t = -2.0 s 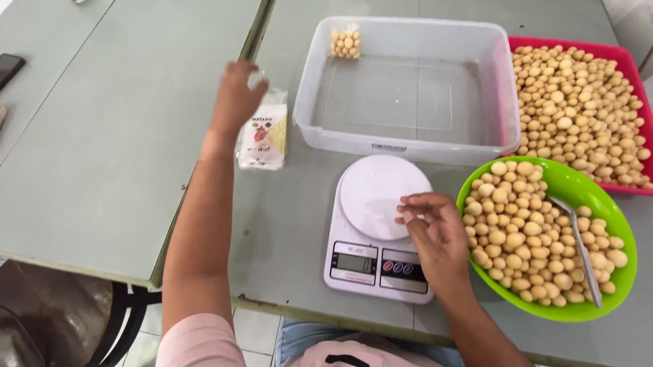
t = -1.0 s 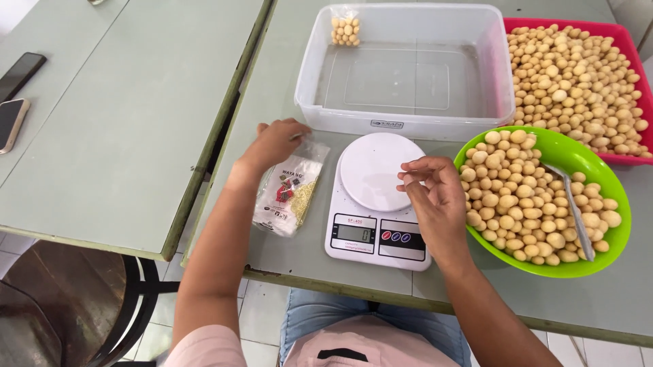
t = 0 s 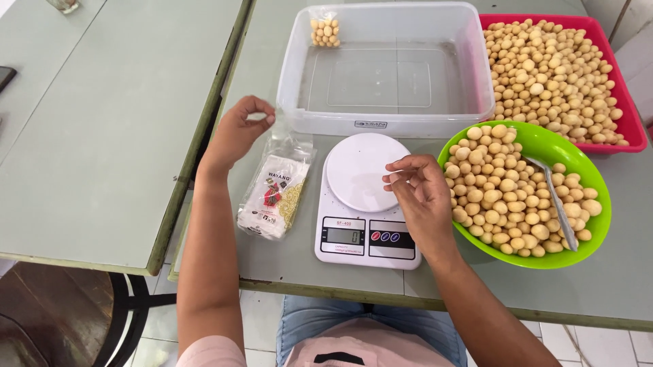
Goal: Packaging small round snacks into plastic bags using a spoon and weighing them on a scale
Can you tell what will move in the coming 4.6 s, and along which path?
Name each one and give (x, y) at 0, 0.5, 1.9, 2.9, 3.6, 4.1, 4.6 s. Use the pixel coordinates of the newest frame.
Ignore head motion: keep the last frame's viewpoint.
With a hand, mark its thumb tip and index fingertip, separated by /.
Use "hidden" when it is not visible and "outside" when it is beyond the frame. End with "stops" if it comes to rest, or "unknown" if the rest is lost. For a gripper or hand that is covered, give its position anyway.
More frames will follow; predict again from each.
small clear plastic bag: (287, 128) (380, 143) (362, 181) (369, 161) (361, 162) (356, 159) (361, 188)
left hand: (274, 120)/(273, 113) (367, 134)/(360, 114) (353, 169)/(328, 182) (344, 158)/(350, 161) (328, 143)/(336, 153) (348, 172)/(331, 131) (369, 198)/(378, 160)
right hand: (394, 177)/(397, 169) (378, 187)/(393, 145) (387, 170)/(400, 176) (403, 167)/(391, 147) (389, 172)/(375, 150) (387, 176)/(371, 156) (372, 192)/(351, 180)

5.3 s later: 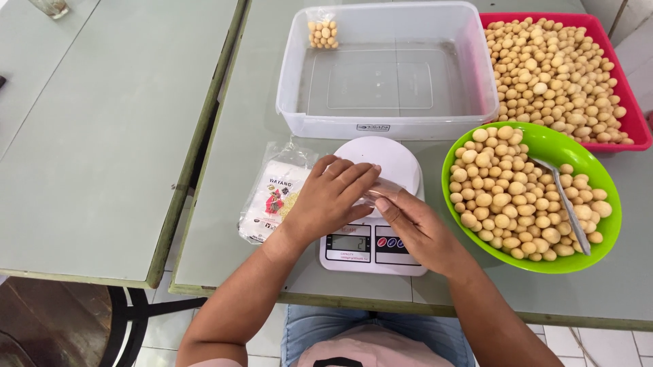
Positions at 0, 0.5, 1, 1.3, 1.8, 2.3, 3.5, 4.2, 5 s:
small clear plastic bag: (371, 192) (368, 185) (365, 182) (366, 182) (381, 192) (387, 192) stops
metal spoon: (567, 204) (567, 204) (567, 204) (567, 204) (574, 206) (597, 162) (635, 168) (615, 169) (604, 170)
left hand: (374, 201)/(380, 169) (371, 197)/(370, 157) (367, 195)/(362, 155) (372, 197)/(361, 158) (396, 213)/(380, 162) (400, 210)/(383, 166) (396, 211)/(382, 166) stops
right hand: (381, 203)/(358, 189) (381, 207)/(370, 180) (418, 186)/(413, 172) (485, 203)/(491, 189) (578, 244)/(592, 223) (635, 165)/(634, 163) outside outside outside

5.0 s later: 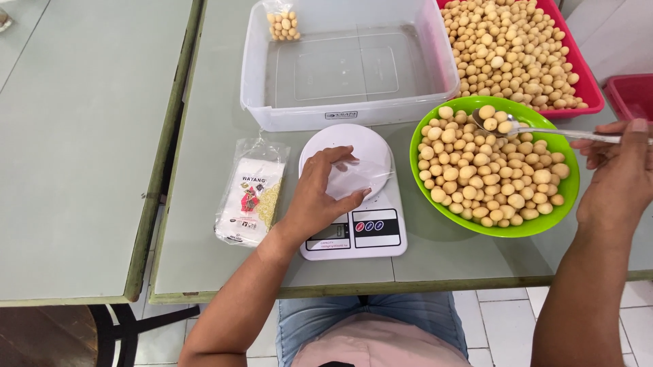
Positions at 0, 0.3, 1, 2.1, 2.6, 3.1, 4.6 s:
small clear plastic bag: (356, 174) (355, 174) (354, 184) (341, 164) (336, 160) (336, 162) (356, 178)
metal spoon: (556, 131) (534, 134) (434, 165) (403, 146) (510, 133) (571, 125) (523, 127)
left hand: (366, 194)/(350, 151) (366, 192)/(350, 151) (370, 204)/(361, 160) (326, 171)/(343, 146) (314, 175)/(348, 144) (314, 169)/(350, 148) (342, 180)/(369, 170)
right hand: (640, 123)/(602, 131) (640, 117)/(608, 127) (494, 131)/(477, 145) (474, 154)/(453, 143) unknown

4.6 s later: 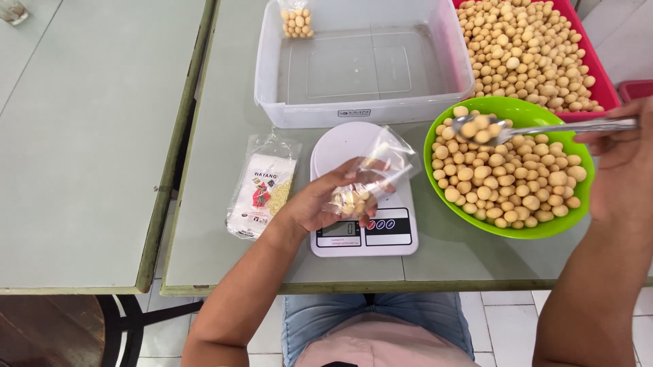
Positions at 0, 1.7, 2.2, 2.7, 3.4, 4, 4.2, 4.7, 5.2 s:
small clear plastic bag: (371, 175) (356, 166) (355, 166) (355, 167) (356, 167) (375, 174) (379, 181) (379, 188) (379, 192)
metal spoon: (541, 128) hidden hidden (585, 128) (582, 135) (536, 135) (510, 141) (507, 141) (501, 143)
left hand: (358, 177)/(384, 167) (340, 162)/(371, 157) (339, 162)/(370, 156) (340, 163)/(374, 158) (341, 164)/(374, 159) (359, 179)/(386, 172) (365, 194)/(390, 175) (366, 185)/(397, 187) (365, 190)/(399, 196)

